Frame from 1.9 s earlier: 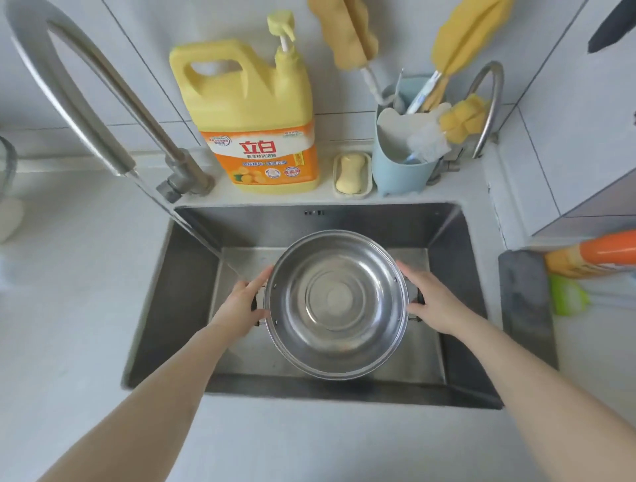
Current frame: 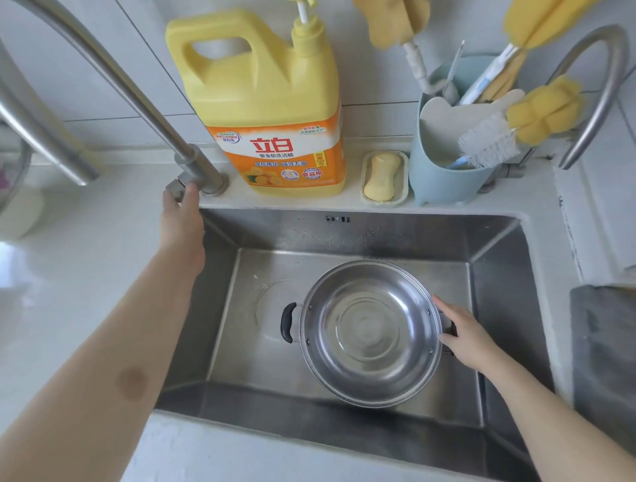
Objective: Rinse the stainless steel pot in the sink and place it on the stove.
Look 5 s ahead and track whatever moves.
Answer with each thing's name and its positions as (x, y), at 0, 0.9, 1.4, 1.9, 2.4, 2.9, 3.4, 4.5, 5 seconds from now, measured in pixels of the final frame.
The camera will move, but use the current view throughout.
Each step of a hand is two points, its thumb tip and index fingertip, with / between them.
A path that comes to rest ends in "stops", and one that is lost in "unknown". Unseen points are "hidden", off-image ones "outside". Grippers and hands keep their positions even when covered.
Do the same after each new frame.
stainless steel pot with black handles: (370, 333) (360, 330) (343, 304) hidden hidden (479, 218) (483, 359) hidden hidden
left hand: (190, 190)/(193, 189) (292, 333)/(292, 282) (218, 354)/(152, 259) unknown
right hand: (440, 335)/(431, 295) (434, 344)/(433, 293) (490, 347)/(533, 229) unknown

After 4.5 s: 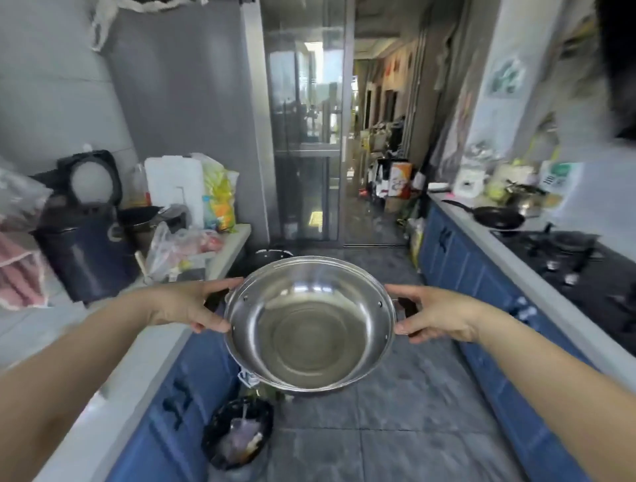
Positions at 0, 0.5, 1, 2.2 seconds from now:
stainless steel pot with black handles: (310, 323) (554, 317) outside outside
left hand: (230, 333)/(251, 280) (477, 288)/(500, 259) (595, 290)/(625, 273) outside
right hand: (392, 334)/(375, 292) outside outside outside

